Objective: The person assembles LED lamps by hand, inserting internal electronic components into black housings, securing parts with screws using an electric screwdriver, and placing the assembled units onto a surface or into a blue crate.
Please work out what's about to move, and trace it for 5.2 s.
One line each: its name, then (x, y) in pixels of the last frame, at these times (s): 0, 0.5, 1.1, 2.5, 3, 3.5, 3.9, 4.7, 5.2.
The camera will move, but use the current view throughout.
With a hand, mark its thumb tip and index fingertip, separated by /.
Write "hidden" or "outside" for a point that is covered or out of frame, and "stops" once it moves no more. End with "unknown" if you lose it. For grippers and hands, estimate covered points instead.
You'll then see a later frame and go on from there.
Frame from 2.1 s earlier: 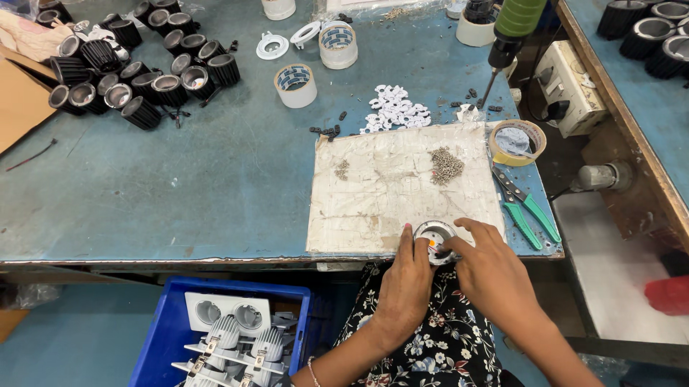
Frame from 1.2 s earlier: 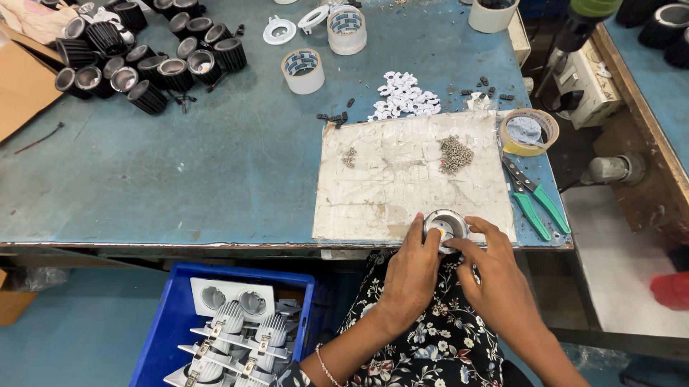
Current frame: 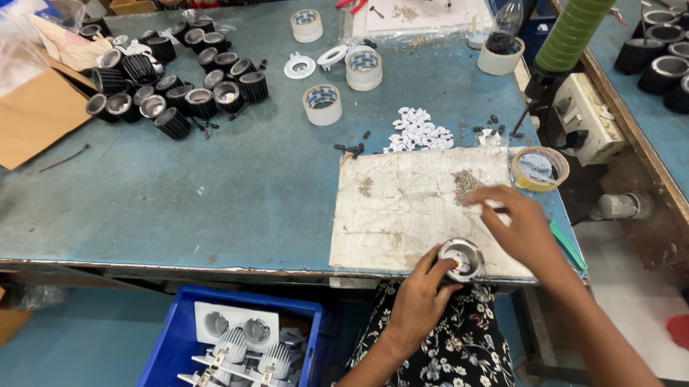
black lamp housing with silver rim: (460, 260) (460, 263) (455, 267) (441, 270) (441, 270) (452, 266) stops
small white plastic LED holder: hidden (436, 129) (448, 152) (447, 270) stops
left hand: (459, 286)/(451, 261) (456, 290)/(443, 252) (450, 296)/(444, 247) (450, 296)/(438, 246) (447, 288)/(435, 248) (443, 291)/(446, 264) stops
right hand: (480, 209)/(467, 201) (431, 135)/(431, 120) (448, 165)/(453, 150) (467, 276)/(446, 266) (466, 274)/(455, 267) (468, 251)/(471, 250) (473, 238)/(469, 238) stops

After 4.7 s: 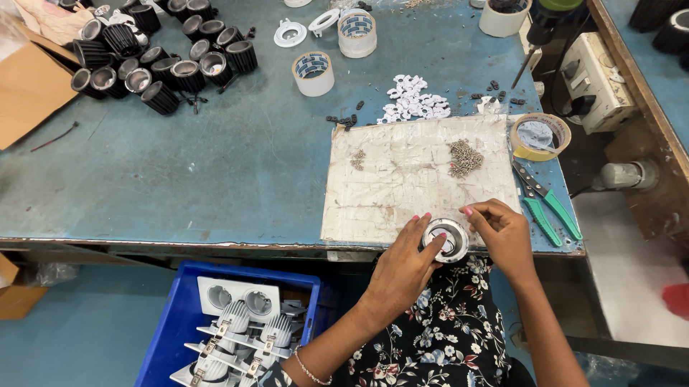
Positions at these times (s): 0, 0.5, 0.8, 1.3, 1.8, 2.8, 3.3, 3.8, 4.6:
right hand: (467, 212)/(464, 214) (468, 212)/(465, 213) (469, 212)/(466, 213) (469, 211)/(466, 212) (470, 216)/(463, 213) (466, 253)/(451, 237) (488, 244)/(468, 233) (491, 204)/(479, 205) (488, 207)/(477, 205)

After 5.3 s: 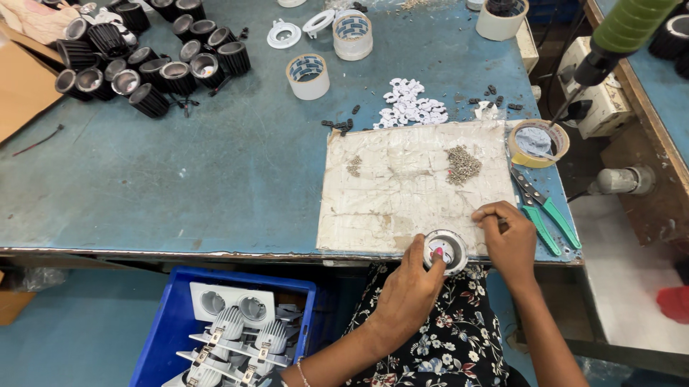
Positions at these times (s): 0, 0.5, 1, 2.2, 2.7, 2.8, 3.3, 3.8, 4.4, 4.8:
green electric screwdriver: (619, 34) (619, 34) (619, 34) (619, 34) (619, 34) (619, 34) (619, 34) (595, 62) (498, 204) (489, 178)
tiny metal screw: hidden hidden (376, 156) (527, 126) (513, 124) (513, 123) hidden hidden hidden hidden
right hand: (491, 215)/(478, 214) (375, 165)/(370, 159) (373, 156)/(379, 155) (529, 131)/(527, 124) (510, 125)/(516, 125) (510, 126)/(520, 127) (524, 140)/(546, 104) outside (565, 170)/(538, 160) (525, 167)/(513, 159)

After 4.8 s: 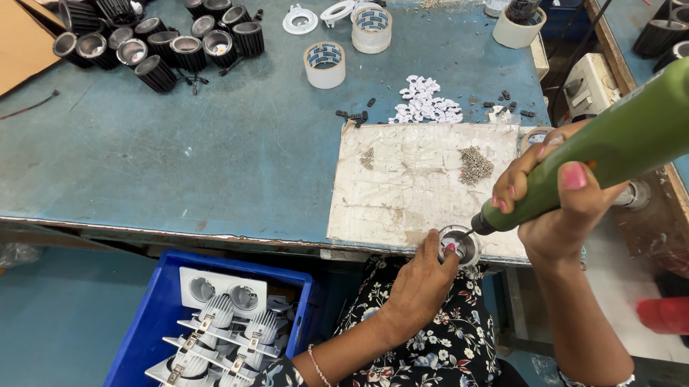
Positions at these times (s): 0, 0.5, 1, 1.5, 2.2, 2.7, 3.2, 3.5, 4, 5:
black lamp housing with silver rim: (458, 246) (458, 247) (457, 248) (450, 213) (444, 211) stops
small white plastic LED holder: (452, 247) (453, 248) (452, 250) (446, 214) (443, 209) stops
green electric screwdriver: (590, 159) (576, 156) (593, 156) (642, 228) (622, 271) (627, 279) (631, 267) (631, 237) (629, 232) (612, 244)
tiny metal screw: hidden hidden hidden hidden hidden hidden hidden (453, 268) (457, 267) (475, 280)
left hand: (444, 269)/(446, 256) (447, 270)/(447, 256) (447, 270)/(447, 256) (450, 241)/(441, 223) (370, 165)/(373, 164) (368, 158)/(367, 155) (421, 236)/(422, 229) (447, 269)/(440, 242) (450, 271)/(439, 238) (450, 269)/(441, 217)
right hand: (570, 166)/(550, 159) (556, 168)/(542, 159) (575, 162)/(547, 151) outside (662, 237)/(663, 253) outside/(666, 237) outside/(675, 234) outside/(678, 209) outside/(665, 209) (687, 203)/(672, 235)

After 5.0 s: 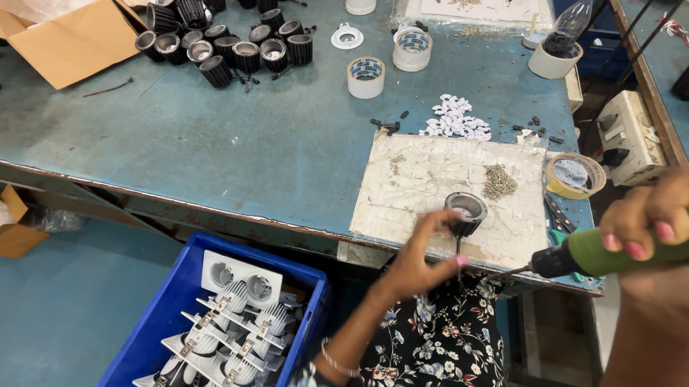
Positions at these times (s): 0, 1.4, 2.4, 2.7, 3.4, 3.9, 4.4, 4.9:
black lamp housing with silver rim: (464, 214) (446, 197) (464, 238) (462, 235) stops
small white plastic LED holder: (463, 212) (445, 201) (457, 240) (458, 236) stops
green electric screwdriver: (619, 247) (643, 270) (625, 230) (630, 182) (619, 168) (593, 171) (598, 161) (586, 162)
tiny metal screw: (488, 278) (519, 303) (496, 257) (487, 232) (483, 225) hidden hidden hidden
left hand: (465, 265)/(459, 218) (474, 213)/(431, 182) (478, 263)/(456, 224) (469, 262)/(460, 233) (466, 262)/(454, 240) (446, 257)/(450, 239) stops
right hand: outside/(680, 247) outside outside/(681, 230) outside/(630, 170) (649, 163)/(607, 159) (652, 157)/(604, 154) (635, 153)/(591, 154) (618, 160)/(579, 155)

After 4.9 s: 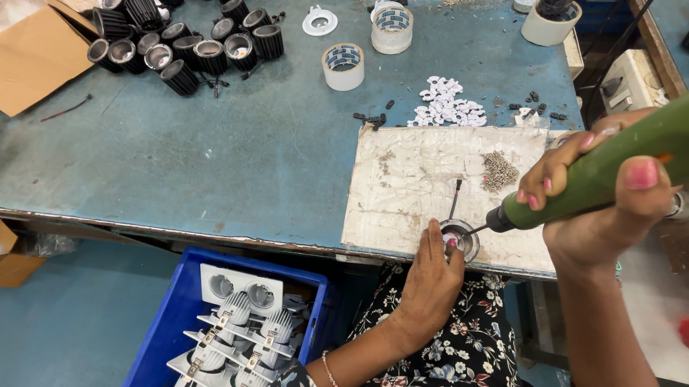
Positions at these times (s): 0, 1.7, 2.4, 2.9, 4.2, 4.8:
black lamp housing with silver rim: (456, 241) (460, 262) stops
small white plastic LED holder: (452, 241) (454, 260) stops
green electric screwdriver: (598, 174) (596, 45) (596, 45) (596, 45) (596, 45) hidden
left hand: (442, 265)/(447, 244) (433, 284)/(449, 257) (437, 285)/(451, 254) (438, 283)/(451, 255) (434, 284)/(450, 255) (435, 281)/(450, 261)

